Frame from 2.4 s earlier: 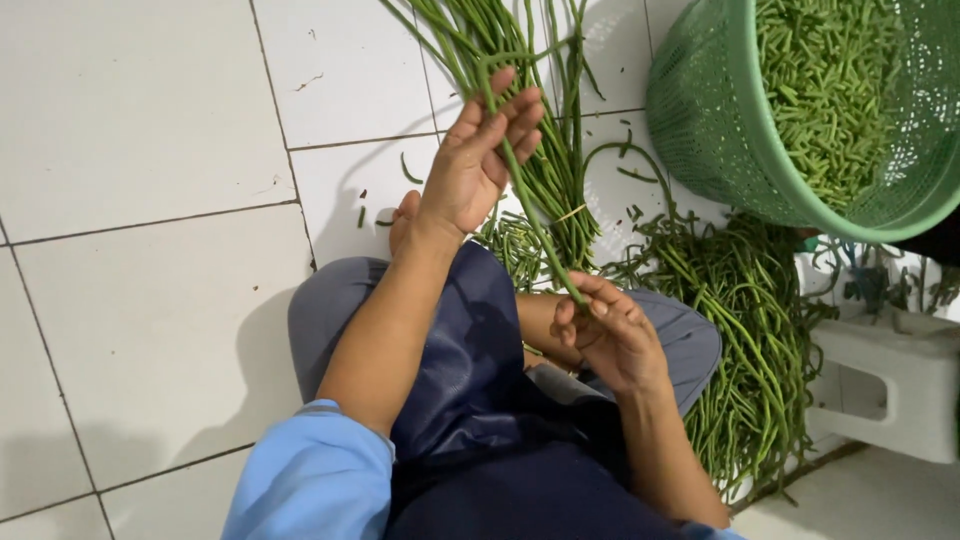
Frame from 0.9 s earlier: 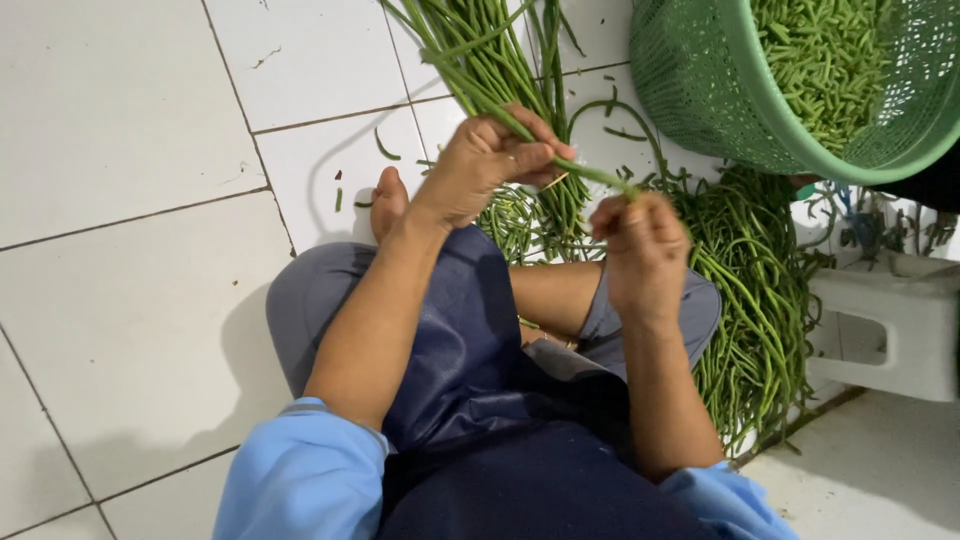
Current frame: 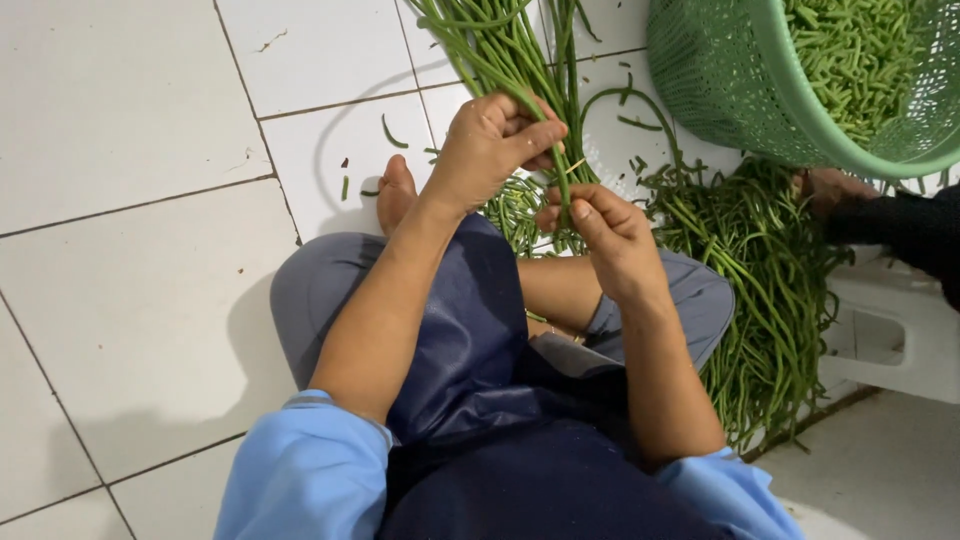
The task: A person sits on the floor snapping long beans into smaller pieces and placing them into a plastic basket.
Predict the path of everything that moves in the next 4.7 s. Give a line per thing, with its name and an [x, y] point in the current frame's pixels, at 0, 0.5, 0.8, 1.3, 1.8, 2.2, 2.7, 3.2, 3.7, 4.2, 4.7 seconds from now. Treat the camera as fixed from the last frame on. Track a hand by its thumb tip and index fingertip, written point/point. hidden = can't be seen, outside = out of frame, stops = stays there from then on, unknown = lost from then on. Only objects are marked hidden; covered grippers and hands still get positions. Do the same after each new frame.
long green bean: [495, 75] [491, 77] [476, 73] [506, 71] [498, 77] [512, 76] [510, 78] [509, 83] [527, 82] [501, 82] [525, 81]
left hand: [563, 130]/[556, 127] [543, 110]/[554, 99] [528, 103]/[538, 100] [569, 143]/[572, 143] [544, 115]/[552, 115] [568, 139]/[571, 136] [551, 123]/[558, 119] [551, 121]/[555, 113] [565, 138]/[568, 137] [533, 106]/[540, 105] [564, 134]/[565, 129]
right hand: [574, 205]/[549, 200] [589, 187]/[572, 203] [649, 157]/[643, 170] [553, 206]/[536, 210] [612, 167]/[603, 168] [559, 193]/[547, 196] [583, 171]/[572, 167] [594, 159]/[596, 176] [566, 165]/[545, 183] [633, 132]/[619, 144] [560, 176]/[552, 183]

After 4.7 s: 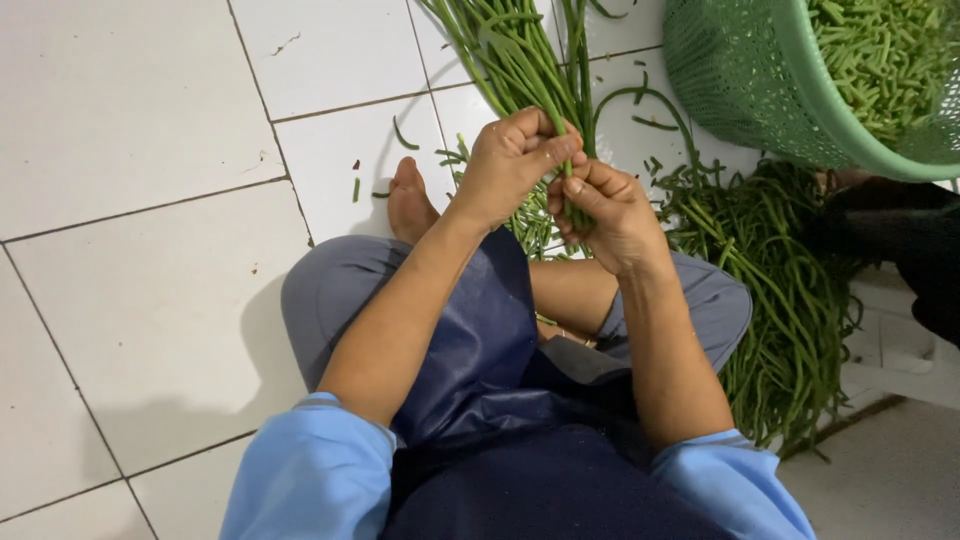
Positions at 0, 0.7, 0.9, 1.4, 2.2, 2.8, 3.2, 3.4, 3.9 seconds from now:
long green bean: [537, 84] [400, 105] [461, 93] [509, 79] [530, 117] [523, 108] [521, 101] stops
left hand: [577, 138]/[578, 132] [562, 117]/[561, 66] [556, 122]/[555, 75] [566, 150]/[573, 117] [605, 208]/[615, 198] [600, 197]/[610, 190] [599, 193]/[607, 186] stops
right hand: [572, 179]/[563, 187] [575, 189]/[574, 196] [557, 203]/[556, 211] [540, 227]/[540, 231] [593, 233]/[591, 230] stops

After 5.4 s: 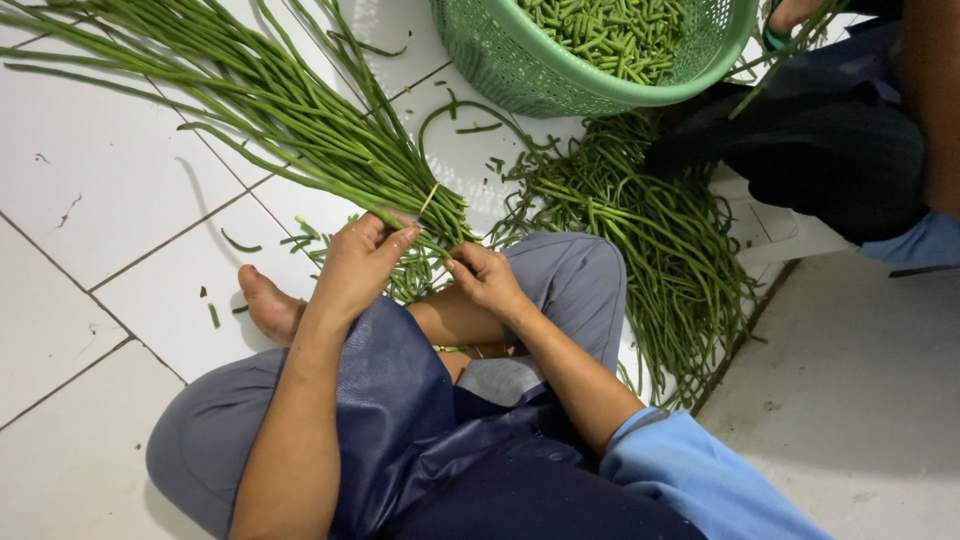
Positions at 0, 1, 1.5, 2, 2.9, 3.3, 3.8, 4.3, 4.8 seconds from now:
long green bean: [315, 183] [325, 189] [326, 189] [328, 190] [335, 190] [333, 191] [322, 189] [309, 178] [288, 174]
left hand: [414, 229]/[419, 224] [413, 233]/[413, 233] [413, 231]/[414, 233] [406, 233]/[405, 233] [412, 233]/[413, 231] [415, 234]/[416, 229] [416, 234]/[418, 220] [377, 204]/[377, 188] [373, 207]/[373, 193]
right hand: [447, 262]/[447, 258] [448, 263]/[449, 259] [448, 262]/[449, 260] [447, 262]/[449, 260] [446, 264]/[448, 260] [446, 263]/[447, 261] [443, 266]/[445, 264] [440, 267]/[430, 277] [429, 281]/[422, 285]

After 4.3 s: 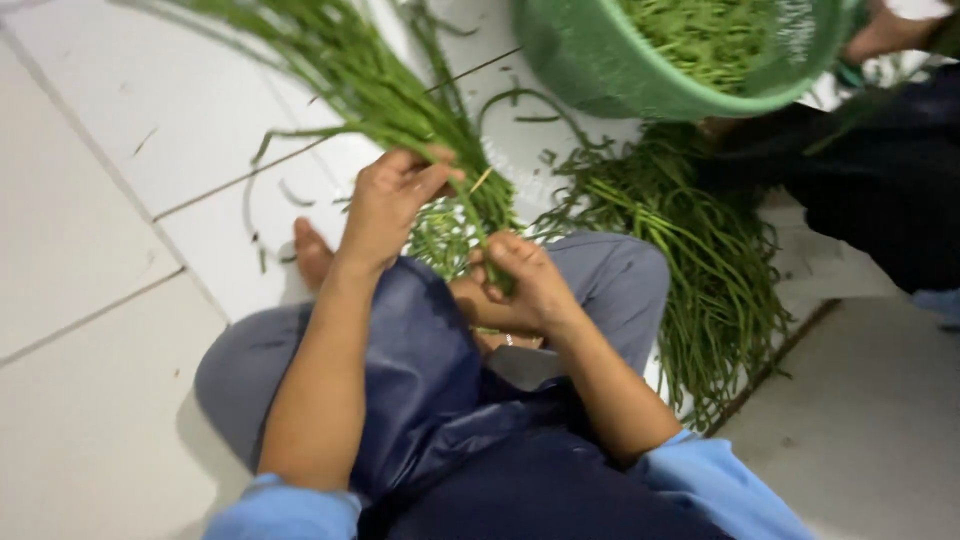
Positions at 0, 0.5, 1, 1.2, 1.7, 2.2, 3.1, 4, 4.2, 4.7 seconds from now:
long green bean: [382, 135] [365, 127] [347, 149] [338, 139] [339, 130] [336, 144] [329, 112] [328, 115] [366, 120] [285, 186]
left hand: [446, 169]/[447, 154] [445, 170]/[447, 158] [456, 184]/[456, 167] [423, 167]/[427, 153] [456, 192]/[458, 176] [444, 179]/[448, 170] [430, 168]/[438, 170] [416, 154]/[423, 161] [431, 166]/[433, 172] [402, 151]/[412, 149]
right hand: [491, 244]/[478, 253] [479, 256]/[470, 259] [521, 199]/[510, 206] [520, 196]/[508, 206] [468, 243]/[460, 247] [484, 204]/[471, 208] [496, 184]/[484, 190] [492, 185]/[478, 190] [463, 206]/[453, 213] [532, 135]/[521, 145]

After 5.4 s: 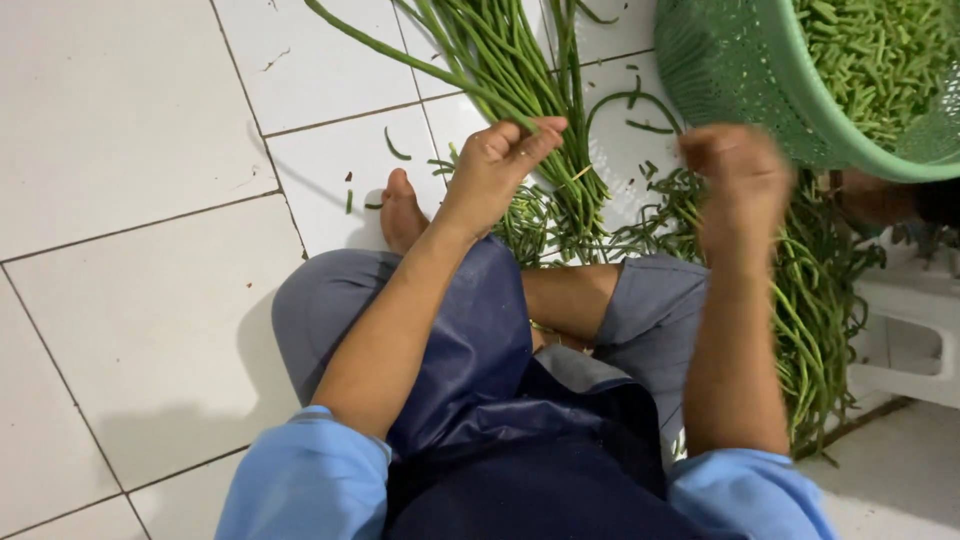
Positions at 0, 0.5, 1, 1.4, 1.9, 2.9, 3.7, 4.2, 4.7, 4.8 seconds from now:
long green bean: [427, 67] [475, 87] [462, 123] [486, 99] [488, 99] [509, 112] [528, 124] [534, 131] [546, 141] [552, 152]
left hand: [550, 139]/[554, 149] [527, 115]/[547, 113] [571, 147]/[571, 141] [550, 141]/[558, 146] [538, 128]/[550, 125] [544, 133]/[560, 129] [553, 144]/[567, 138] [557, 142]/[566, 135] [558, 150]/[576, 145] [560, 152]/[576, 135]
right hand: [719, 131]/[692, 144] [550, 196]/[549, 213] [616, 136]/[592, 151] [600, 163]/[572, 169] [589, 173]/[571, 181] [613, 153]/[594, 163] [561, 190]/[552, 186] [606, 136]/[595, 148] [567, 186]/[561, 191] [563, 190]/[563, 197]

